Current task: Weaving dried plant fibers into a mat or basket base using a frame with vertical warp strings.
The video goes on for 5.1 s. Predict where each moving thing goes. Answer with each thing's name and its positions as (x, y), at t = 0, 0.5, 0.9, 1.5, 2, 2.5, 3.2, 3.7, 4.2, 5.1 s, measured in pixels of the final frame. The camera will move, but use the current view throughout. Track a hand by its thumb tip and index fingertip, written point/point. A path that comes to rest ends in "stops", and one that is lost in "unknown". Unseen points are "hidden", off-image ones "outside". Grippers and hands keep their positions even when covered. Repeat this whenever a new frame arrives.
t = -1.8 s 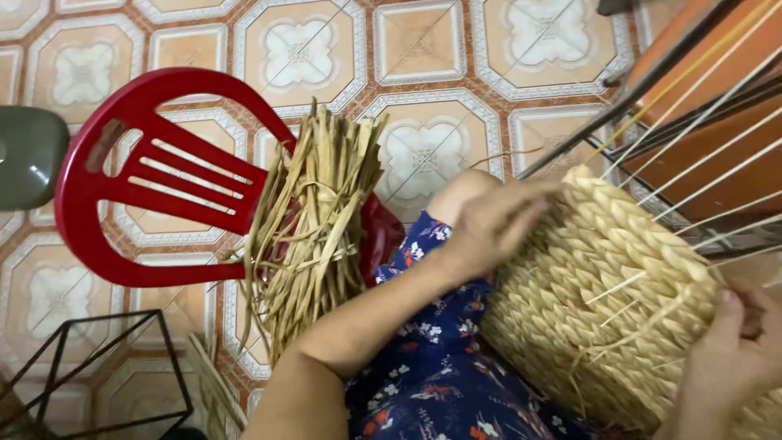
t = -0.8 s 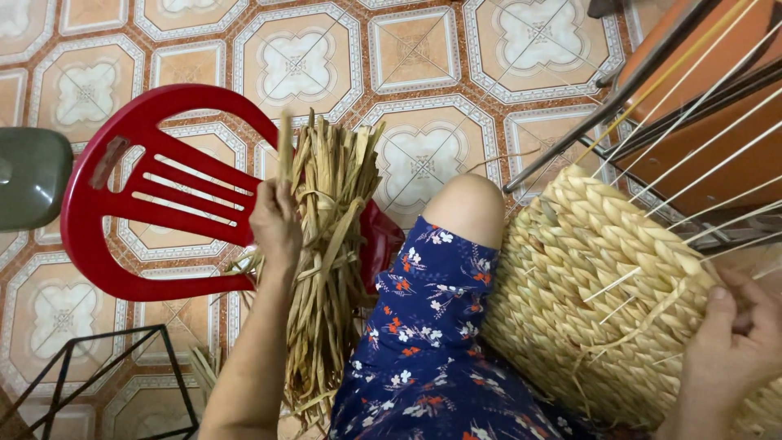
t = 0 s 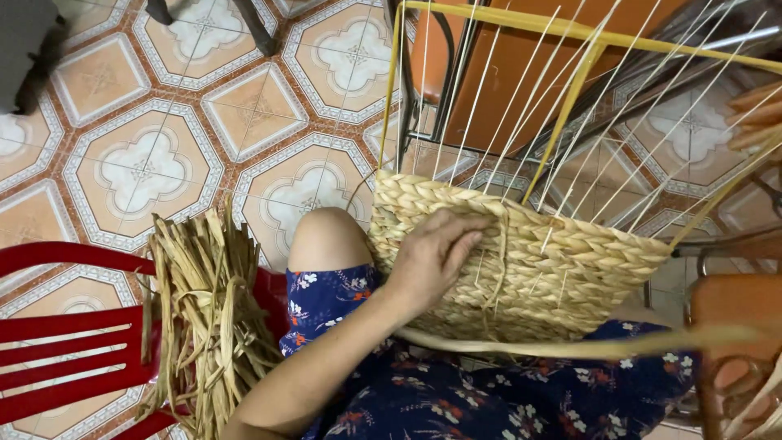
dried fiber strand: (550, 350) (593, 285) (623, 286) (638, 286) (629, 267) (627, 264) (634, 246) (578, 270) (573, 276) (627, 272)
left hand: (481, 237)/(487, 227) (507, 202)/(500, 200) (501, 215)/(496, 214) (507, 223)/(502, 216) (508, 194)/(507, 190) (511, 192)/(514, 185) (521, 206)/(511, 210) (520, 194)/(515, 203) (522, 201)/(525, 197) (529, 223)/(549, 212)
right hand: (699, 244)/(672, 239) (597, 235)/(589, 229) (522, 210)/(522, 209) (513, 215)/(517, 206) (491, 244)/(511, 233) (515, 231)/(511, 226) (546, 203)/(553, 188) (558, 192)/(556, 169) (603, 240)/(607, 244) (570, 241)/(580, 231)

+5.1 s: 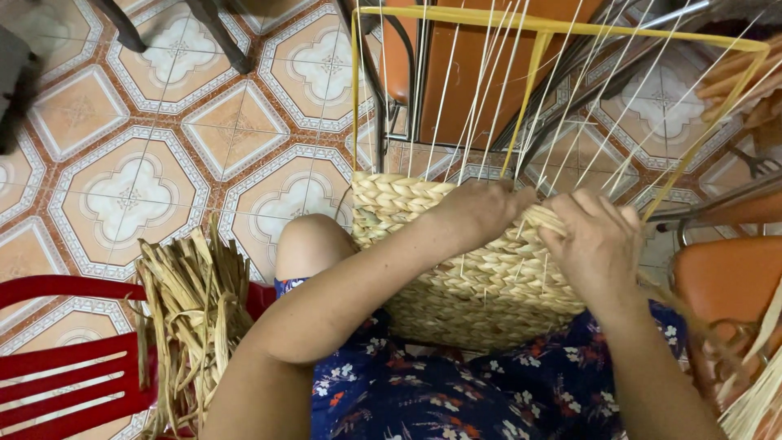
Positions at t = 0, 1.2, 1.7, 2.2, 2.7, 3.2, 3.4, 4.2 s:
dried fiber strand: (599, 251) (595, 244) (595, 225) (581, 229) (561, 263) (580, 301) (580, 305) (576, 272)
left hand: (500, 212)/(518, 200) (499, 212)/(531, 202) (519, 188)/(523, 189) (528, 193)/(520, 199) (524, 199)/(525, 204) (528, 199)/(525, 203) (534, 205)/(525, 212) (507, 210)/(516, 198)
right hand: (543, 226)/(551, 215) (546, 227)/(560, 198) (537, 238)/(546, 234) (581, 209)/(579, 203) (599, 181)/(588, 183) (676, 214)/(656, 220) (610, 257)/(593, 248) (591, 237)/(609, 254)

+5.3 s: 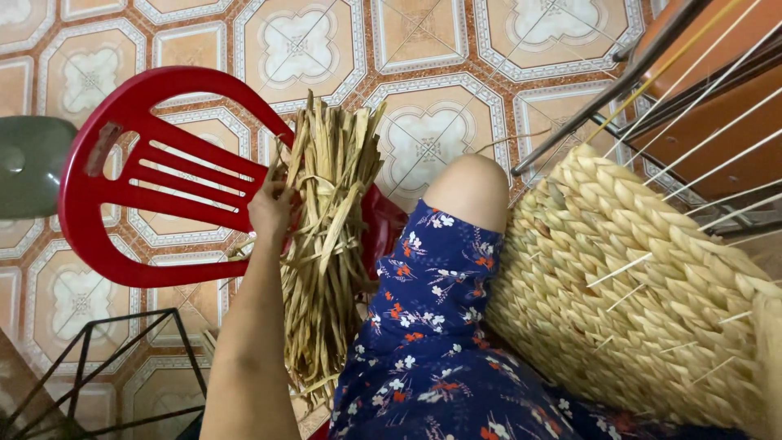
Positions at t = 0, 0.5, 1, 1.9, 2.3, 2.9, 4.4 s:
woven fiber panel on yellow frame: hidden hidden (683, 296) (688, 329) (690, 328) (694, 323) (680, 318)
dried fiber strand: (770, 336) (770, 336) (770, 336) (770, 336) (770, 336) (770, 336) outside
dried fiber strand: (281, 183) (288, 176) (334, 154) (645, 325) outside outside outside
left hand: (292, 187)/(285, 185) (286, 181)/(286, 185) (337, 159)/(350, 162) outside outside/(777, 336) outside (768, 311)/(760, 324)

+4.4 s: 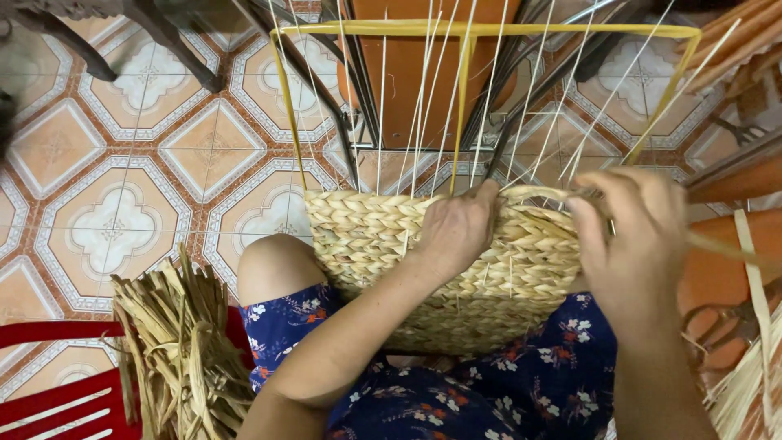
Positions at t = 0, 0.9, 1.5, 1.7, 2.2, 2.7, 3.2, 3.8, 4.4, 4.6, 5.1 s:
dried fiber strand: (556, 222) (550, 235) (554, 232) (554, 237) (538, 240) (561, 220) (559, 278) (587, 303) (594, 228) (569, 230) (560, 246)
dried fiber strand: (623, 214) (633, 225) (594, 255) (599, 242) (631, 228) (628, 207) (613, 205) (617, 218) (662, 242) (665, 155) (660, 217)
left hand: (484, 196)/(489, 207) (497, 201)/(491, 206) (519, 196)/(518, 204) (515, 197)/(517, 207) (507, 180)/(509, 179) (515, 198)/(505, 206) (533, 201)/(526, 203) (524, 192)/(526, 185) (549, 229)/(543, 216) (539, 203)/(523, 204) (522, 202)/(527, 203)
right hand: (555, 213)/(568, 197) (579, 216)/(571, 193) (542, 246)/(558, 216) (566, 234)/(566, 225) (541, 246)/(543, 237) (550, 212)/(544, 201) (601, 210)/(588, 206) (592, 229)/(608, 228) (577, 228)/(577, 214) (574, 215)/(569, 214) (572, 205)/(569, 204)

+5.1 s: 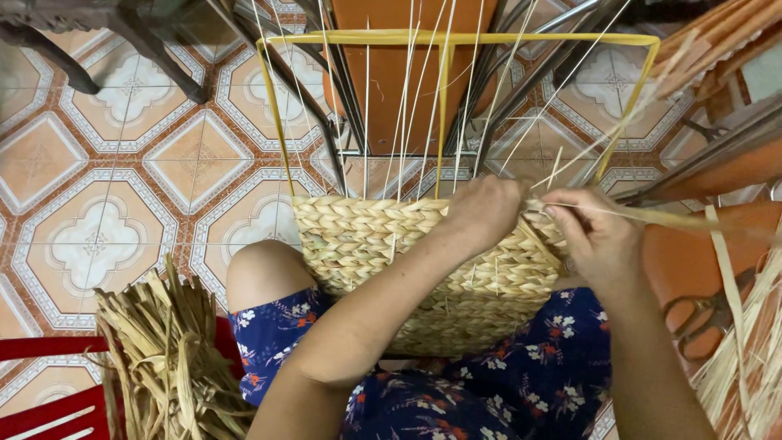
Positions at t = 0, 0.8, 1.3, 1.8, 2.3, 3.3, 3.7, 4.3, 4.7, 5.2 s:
dried fiber strand: (544, 244) (549, 247) (580, 223) (566, 240) (590, 277) (593, 234) (574, 246) (569, 234) (586, 238) (605, 221)
dried fiber strand: (641, 216) (620, 231) (634, 190) (631, 192) (598, 218) (673, 168) (663, 176) (640, 224) (653, 226) (668, 172)
left hand: (509, 204)/(515, 205) (546, 193)/(540, 187) (544, 196)/(537, 201) (540, 202)/(548, 186) (556, 213)/(571, 200) (573, 208)/(552, 213) (564, 196)/(563, 197) (563, 192)/(565, 185) (575, 187)/(568, 192) (577, 192)/(561, 204)
right hand: (556, 205)/(553, 205) (542, 253)/(557, 247) (618, 204)/(610, 206) (601, 198)/(597, 192) (572, 231)/(587, 207) (606, 216)/(598, 212) (586, 209)/(579, 202) (603, 217)/(622, 215) (578, 251)/(587, 233) (654, 204)/(642, 201)

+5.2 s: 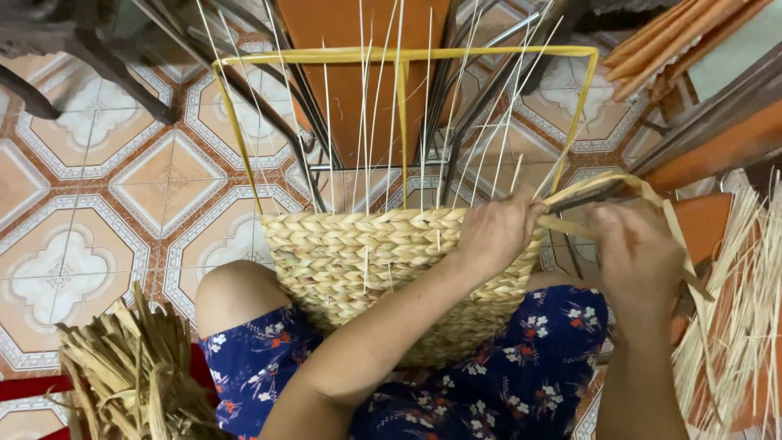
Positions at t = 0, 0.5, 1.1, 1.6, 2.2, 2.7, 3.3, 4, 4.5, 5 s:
dried fiber strand: (568, 227) (562, 227) (566, 233) (574, 236) (585, 248) (601, 232) (545, 171) (486, 225) (515, 237) (512, 223)
dried fiber strand: (623, 180) (607, 165) (582, 176) (640, 197) (655, 200) (497, 181) (504, 213) (498, 242) (492, 252) (512, 211)
left hand: (541, 201)/(528, 212) (533, 201)/(526, 216) (542, 196)/(546, 191) (563, 216)/(569, 188) (572, 218)/(564, 206) (564, 207)/(540, 229) (540, 190)/(532, 185) (519, 227)/(523, 220) (487, 269)/(514, 260) (548, 201)/(549, 205)
right hand: (611, 210)/(601, 208) (572, 186)/(573, 177) (589, 188)/(584, 178) (647, 195)/(663, 176) (633, 223)/(650, 217) (572, 226)/(571, 211) (556, 221)/(559, 183) (554, 223)/(552, 203) (549, 198)/(541, 198) (555, 200)/(549, 200)

